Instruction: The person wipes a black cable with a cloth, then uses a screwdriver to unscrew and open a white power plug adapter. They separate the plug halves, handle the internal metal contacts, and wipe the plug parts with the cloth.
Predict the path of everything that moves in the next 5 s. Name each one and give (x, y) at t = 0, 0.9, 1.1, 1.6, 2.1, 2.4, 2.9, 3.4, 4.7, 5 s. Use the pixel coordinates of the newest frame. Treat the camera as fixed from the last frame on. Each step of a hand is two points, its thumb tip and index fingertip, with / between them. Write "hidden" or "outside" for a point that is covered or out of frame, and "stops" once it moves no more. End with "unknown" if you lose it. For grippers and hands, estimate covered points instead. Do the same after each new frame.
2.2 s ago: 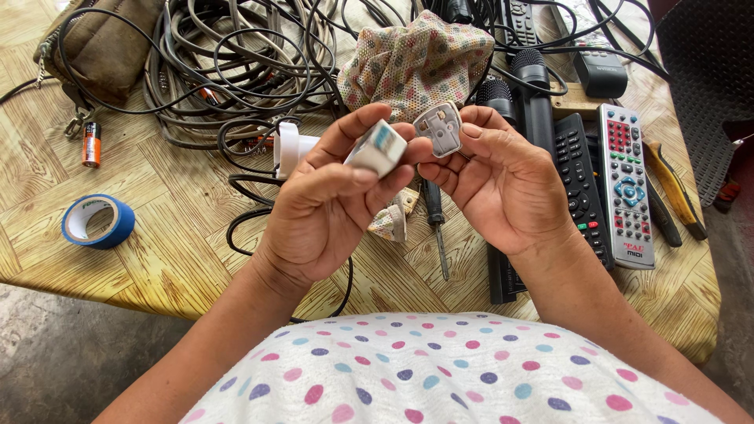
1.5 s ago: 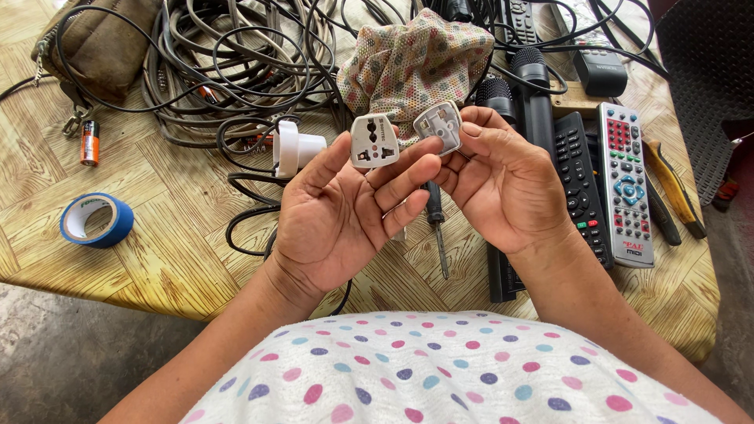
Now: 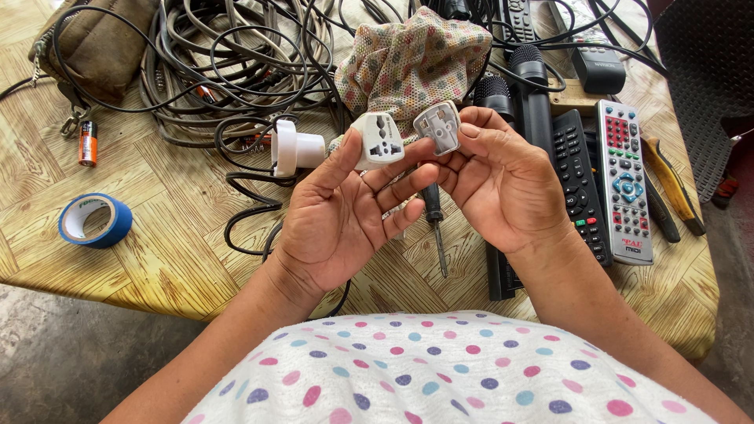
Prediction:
white plug adapter socket body: (377, 140) (389, 143) (387, 146) (386, 162) (381, 171) (382, 172) (385, 175) (397, 163) stops
white plug adapter cover with prongs: (438, 126) (434, 128) (433, 130) (414, 138) (405, 161) (409, 161) (411, 163) (439, 139) (426, 150) (426, 150)
left hand: (344, 133)/(410, 139) (371, 138)/(390, 135) (357, 128)/(393, 140) (349, 120)/(382, 180) (360, 126)/(383, 188) (366, 126)/(384, 187) (369, 128)/(388, 189) (416, 186)/(406, 147) (434, 188)/(411, 151) (431, 183)/(408, 147)
right hand: (475, 127)/(461, 116) (470, 126)/(437, 108) (469, 135)/(437, 97) (430, 167)/(432, 105) (423, 188)/(417, 126) (429, 188)/(427, 126) (430, 188)/(425, 127) (459, 164)/(456, 105) (454, 165)/(435, 116) (452, 163)/(432, 122)

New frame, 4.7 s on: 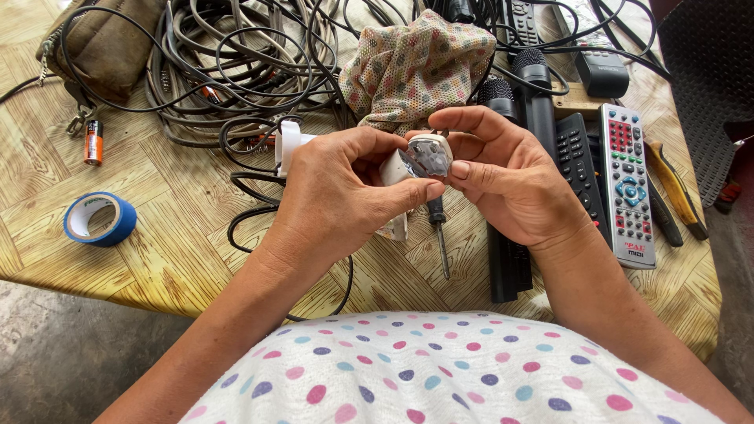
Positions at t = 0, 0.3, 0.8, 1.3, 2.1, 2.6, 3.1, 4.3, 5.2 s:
white plug adapter socket body: (399, 168) (400, 163) (403, 158) (412, 158) (416, 156) (423, 152) (416, 153) (393, 155) (398, 147)
white plug adapter cover with prongs: (430, 152) (430, 152) (428, 147) (432, 142) (435, 139) (445, 126) (444, 133) (452, 125) (448, 133)
left hand: (438, 190)/(415, 153) (435, 185)/(412, 148) (427, 175)/(410, 146) (417, 169)/(411, 142) (419, 168)/(412, 136) (415, 172)/(413, 127) (417, 176)/(413, 120) (412, 177)/(406, 114) (422, 164)/(403, 120)
right hand: (458, 167)/(439, 118) (456, 165)/(436, 124) (451, 165)/(433, 120) (453, 163)/(438, 115) (461, 158)/(447, 104) (474, 147)/(461, 91) (474, 150)/(460, 94) (482, 135)/(465, 94) (476, 141)/(458, 101)

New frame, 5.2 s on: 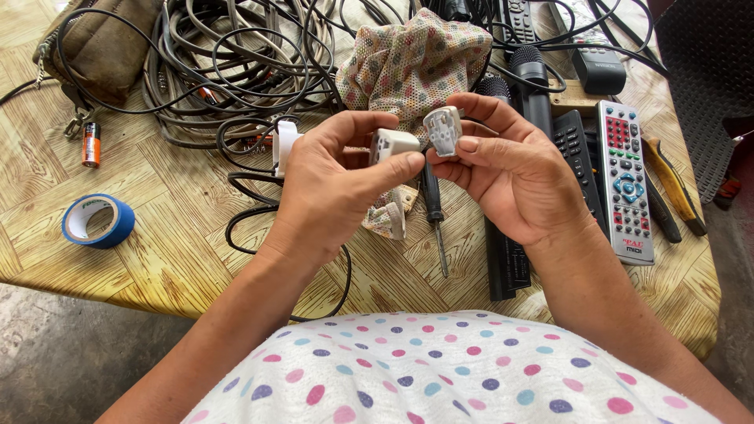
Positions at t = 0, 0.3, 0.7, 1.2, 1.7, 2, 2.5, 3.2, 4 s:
white plug adapter socket body: (394, 146) (399, 147) (401, 143) (402, 152) (394, 162) (355, 146) (366, 167) (395, 166) (396, 177)
white plug adapter cover with prongs: (443, 131) (430, 137) (422, 134) (421, 146) (398, 140) (357, 122) (372, 146) (400, 148) (403, 161)
left hand: (417, 162)/(398, 119) (406, 158)/(393, 126) (410, 156)/(397, 121) (419, 176)/(413, 122) (373, 146)/(398, 105) (326, 118)/(356, 94) (344, 133)/(377, 111) (368, 139)/(400, 131) (379, 145)/(411, 133)
right hand: (471, 139)/(453, 99) (457, 146)/(442, 106) (438, 157)/(435, 107) (434, 174)/(424, 126) (459, 142)/(461, 79) (495, 121)/(490, 107) (437, 124)/(439, 129) (416, 140)/(419, 128) (446, 118)/(468, 59)

